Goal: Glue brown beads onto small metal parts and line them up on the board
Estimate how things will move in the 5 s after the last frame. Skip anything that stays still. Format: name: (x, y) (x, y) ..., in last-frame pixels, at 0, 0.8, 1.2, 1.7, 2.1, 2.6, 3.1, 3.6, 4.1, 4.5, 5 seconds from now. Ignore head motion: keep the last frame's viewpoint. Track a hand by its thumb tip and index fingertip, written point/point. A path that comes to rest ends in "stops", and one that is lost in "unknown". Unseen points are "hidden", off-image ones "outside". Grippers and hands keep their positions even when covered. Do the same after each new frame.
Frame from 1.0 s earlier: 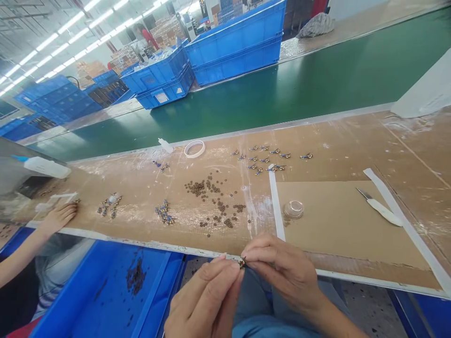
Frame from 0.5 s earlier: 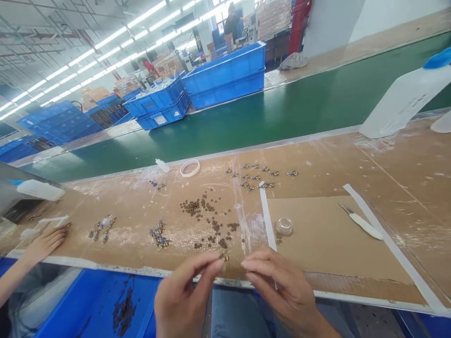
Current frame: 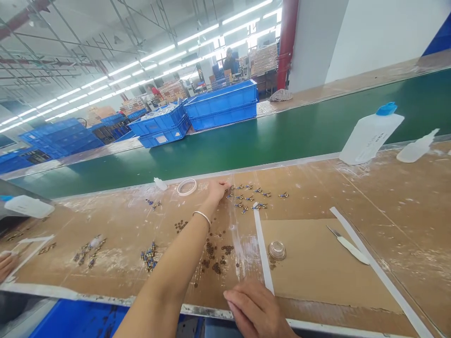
small blue and gold metal part: hidden hidden hidden hidden hidden hidden hidden (152, 250) (167, 232) (243, 244) (269, 241)
left hand: (230, 179)/(227, 178) (195, 290)/(200, 287) (194, 288)/(197, 294) (215, 285)/(221, 290) (213, 284)/(220, 285) (212, 292)/(218, 285) (217, 295)/(225, 290) (149, 249)/(151, 250) (174, 233)/(171, 231) (246, 242)/(239, 240) (271, 244)/(264, 238)
right hand: (236, 299)/(226, 297) (240, 296)/(230, 294) (244, 294)/(233, 294) (244, 293)/(233, 293) (244, 293)/(233, 291) (242, 295)/(231, 293) (242, 295)/(232, 291) (240, 301)/(232, 295) (239, 302)/(232, 295) (261, 291)/(251, 291) (268, 291)/(259, 296)

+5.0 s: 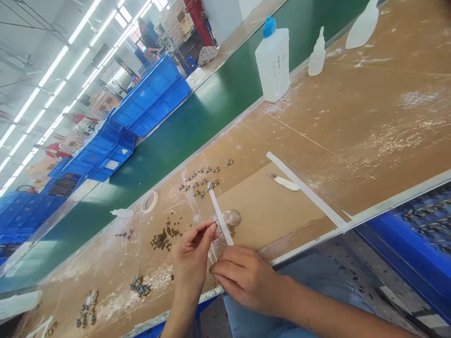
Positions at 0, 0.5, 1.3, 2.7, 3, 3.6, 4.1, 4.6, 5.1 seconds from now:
small blue and gold metal part: (216, 223) (222, 216) (194, 276) (199, 271) (199, 270) (196, 298) (199, 299) (196, 305) (197, 319)
left hand: (216, 226)/(213, 222) (219, 221)/(220, 221) (191, 281)/(189, 277) (195, 275)/(199, 275) (195, 273)/(200, 273) (195, 311)/(194, 301) (197, 313)/(198, 304) (197, 317)/(195, 311) outside/(196, 334)
right hand: (217, 273)/(214, 280) (219, 270)/(219, 280) (218, 276)/(211, 277) (219, 275)/(212, 277) (217, 276)/(211, 276) (204, 295)/(197, 300) (205, 297)/(198, 305) (203, 304)/(195, 311) (201, 305)/(194, 310)

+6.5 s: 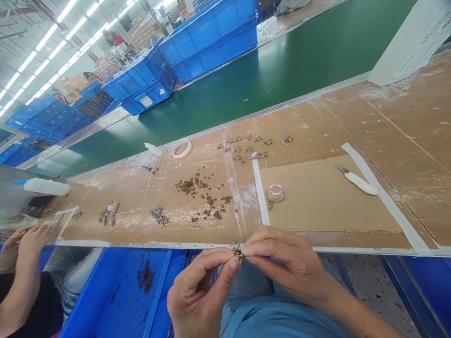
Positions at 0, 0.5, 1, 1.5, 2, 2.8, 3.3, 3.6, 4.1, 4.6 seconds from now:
small blue and gold metal part: (238, 253) (229, 248) (232, 249) (234, 253) (239, 253) (238, 248) (230, 247) (234, 248) (241, 254) (243, 255)
left hand: (235, 263)/(238, 260) (228, 248)/(226, 246) (231, 249)/(227, 244) (232, 261)/(230, 256) (230, 265)/(238, 259) (232, 255)/(232, 251) (229, 247)/(227, 244) (231, 246)/(229, 244) (231, 269)/(243, 265) (233, 274)/(248, 267)
right hand: (251, 257)/(241, 256) (250, 250)/(238, 250) (246, 256)/(235, 253) (248, 256)/(237, 256) (247, 253)/(240, 256) (248, 240)/(241, 245) (245, 248)/(237, 248) (244, 249)/(237, 249) (248, 252)/(240, 255) (250, 253)/(240, 256)

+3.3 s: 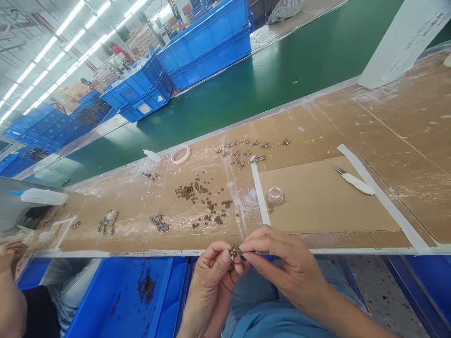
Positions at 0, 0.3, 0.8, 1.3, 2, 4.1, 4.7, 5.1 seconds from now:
small blue and gold metal part: (233, 253) (236, 253) (245, 260) (247, 261) (240, 142) (226, 152) stops
left hand: (232, 253)/(230, 250) (234, 252)/(232, 250) (235, 276)/(247, 271) (237, 281)/(252, 273) (242, 134)/(240, 137) unknown
right hand: (248, 253)/(240, 254) (247, 255)/(240, 255) (251, 258)/(243, 261) (254, 259)/(244, 262) (253, 239)/(244, 242) (248, 235)/(244, 235) (251, 236)/(249, 239) (252, 236)/(249, 237)

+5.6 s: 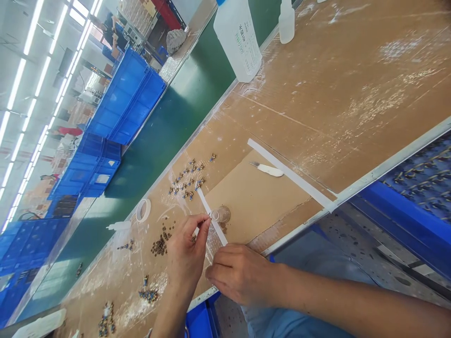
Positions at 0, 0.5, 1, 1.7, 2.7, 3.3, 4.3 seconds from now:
small blue and gold metal part: (210, 216) (186, 246) (183, 273) (178, 290) (201, 273) (202, 271) (204, 269)
left hand: (208, 220)/(210, 221) (184, 252)/(183, 247) (181, 280)/(182, 275) (177, 298)/(175, 291) (198, 279)/(202, 275) (199, 276)/(203, 274) (201, 277)/(207, 272)
right hand: (211, 276)/(217, 279) (212, 278)/(211, 282) (207, 278)/(203, 282) (197, 256)/(201, 260) (213, 284)/(210, 287) (216, 281)/(216, 286) (217, 280)/(218, 286)

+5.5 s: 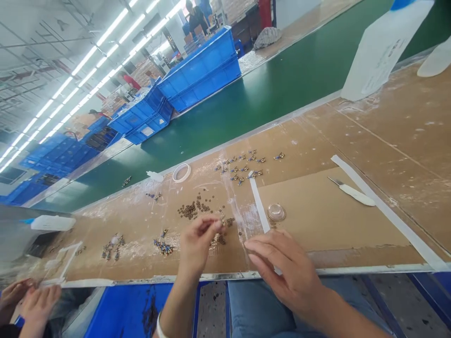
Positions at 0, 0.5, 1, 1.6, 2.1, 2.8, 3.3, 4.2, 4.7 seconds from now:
small blue and gold metal part: (224, 222) (196, 188) hidden hidden hidden hidden hidden hidden hidden
small blue and gold metal part: hidden hidden (167, 255) (182, 245) (201, 233) (257, 207) (269, 205) (219, 231) (215, 246)
left hand: (222, 221)/(221, 219) (199, 188)/(201, 188) (168, 254)/(171, 251) (181, 247)/(181, 250) (202, 235)/(201, 233) (258, 211)/(252, 207) (267, 207)/(266, 207) (218, 233)/(214, 230) (213, 249)/(211, 245)
right hand: (254, 252)/(243, 249) (255, 254)/(242, 251) (254, 265)/(243, 253) (250, 258)/(241, 254) (251, 254)/(241, 251) (252, 249)/(248, 254) (254, 247)/(254, 257) (257, 244)/(248, 242) (245, 234)/(245, 241)

